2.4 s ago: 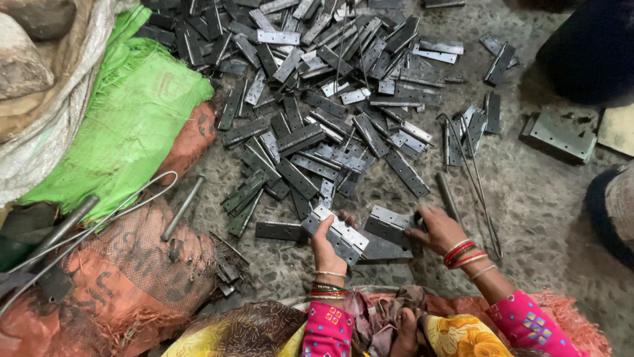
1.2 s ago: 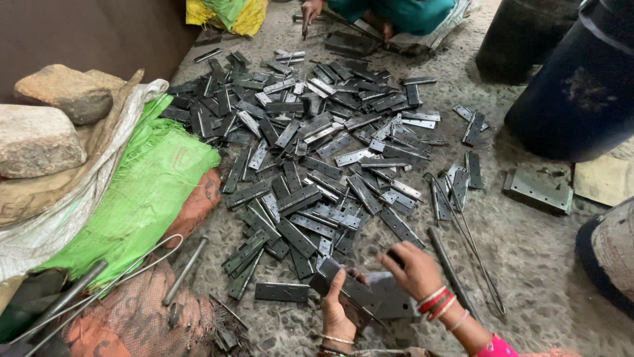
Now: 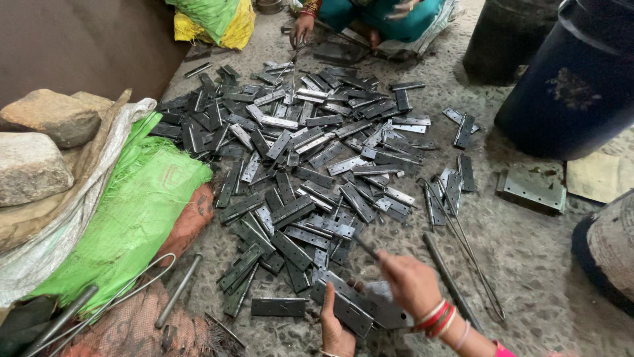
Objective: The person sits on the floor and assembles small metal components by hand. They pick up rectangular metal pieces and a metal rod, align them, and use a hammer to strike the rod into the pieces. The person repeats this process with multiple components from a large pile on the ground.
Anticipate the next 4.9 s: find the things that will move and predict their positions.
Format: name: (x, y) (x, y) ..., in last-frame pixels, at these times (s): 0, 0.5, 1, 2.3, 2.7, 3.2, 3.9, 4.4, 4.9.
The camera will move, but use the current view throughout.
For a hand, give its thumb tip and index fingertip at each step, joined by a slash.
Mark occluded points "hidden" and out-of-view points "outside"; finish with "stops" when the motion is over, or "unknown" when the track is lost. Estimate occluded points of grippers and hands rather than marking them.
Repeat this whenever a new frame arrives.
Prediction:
thick steel striking rod: (451, 281) (451, 281) (444, 275) (579, 237) (400, 294) (384, 318) (411, 287) (397, 290) (435, 276)
stack of metal hinges: (343, 302) (346, 299) (357, 301) (382, 301) (384, 303) (382, 296) (382, 301) (374, 299) (371, 296)
left hand: (330, 285)/(347, 282) (344, 289)/(350, 283) (367, 290)/(356, 281) (398, 302)/(381, 284) (398, 305)/(381, 286) (396, 303)/(380, 284) (394, 304)/(380, 285) (391, 303)/(376, 283) (385, 299)/(373, 281)
right hand: (379, 274)/(378, 262) (378, 319)/(378, 297) (446, 311)/(455, 291) (554, 301)/(529, 293) (432, 319)/(433, 316) (414, 337)/(417, 334) (438, 320)/(439, 322) (428, 320)/(432, 335) (469, 320)/(463, 321)

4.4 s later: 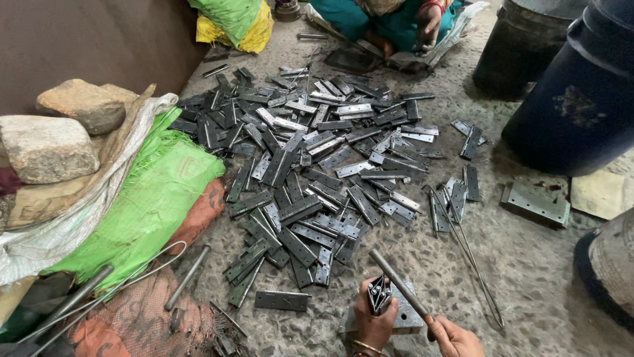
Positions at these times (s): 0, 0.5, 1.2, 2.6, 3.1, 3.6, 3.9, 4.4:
thick steel striking rod: (401, 288) (438, 272) (422, 291) (428, 275) (423, 281) (431, 286) stops
stack of metal hinges: (378, 295) (376, 292) (393, 299) (390, 299) (356, 295) (377, 301) (392, 307) hidden
left hand: (395, 300)/(381, 279) (389, 295)/(378, 278) (400, 300)/(390, 283) (400, 302)/(390, 284) (363, 289)/(357, 283) (374, 295)/(387, 283) (384, 291)/(404, 288) (371, 278)/(378, 272)
right hand: (431, 320)/(434, 336) (471, 319)/(465, 321) (438, 309)/(445, 319) (453, 305)/(459, 312) (436, 309)/(440, 300) (392, 315)/(385, 309) (405, 317)/(398, 314) (610, 263)/(588, 253)

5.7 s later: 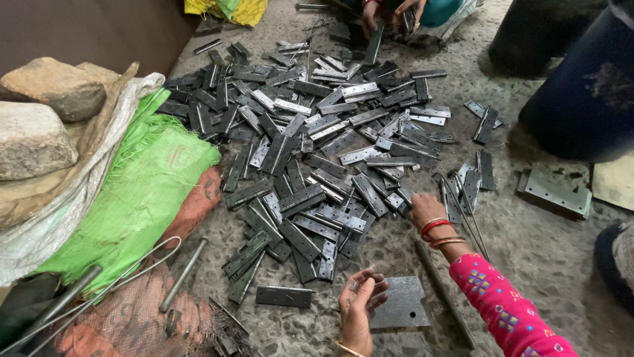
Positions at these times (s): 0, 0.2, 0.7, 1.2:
folded steel hinge: (404, 201) (404, 217) (364, 313) (362, 310)
dark steel hinge: hidden hidden (390, 252) (365, 237)
left hand: (369, 278)/(372, 272) (365, 277)/(368, 271) (357, 291)/(363, 285) (346, 287)/(349, 281)
right hand: (415, 207)/(417, 204) (407, 231)/(421, 226) (375, 259)/(385, 253) (368, 239)/(372, 235)

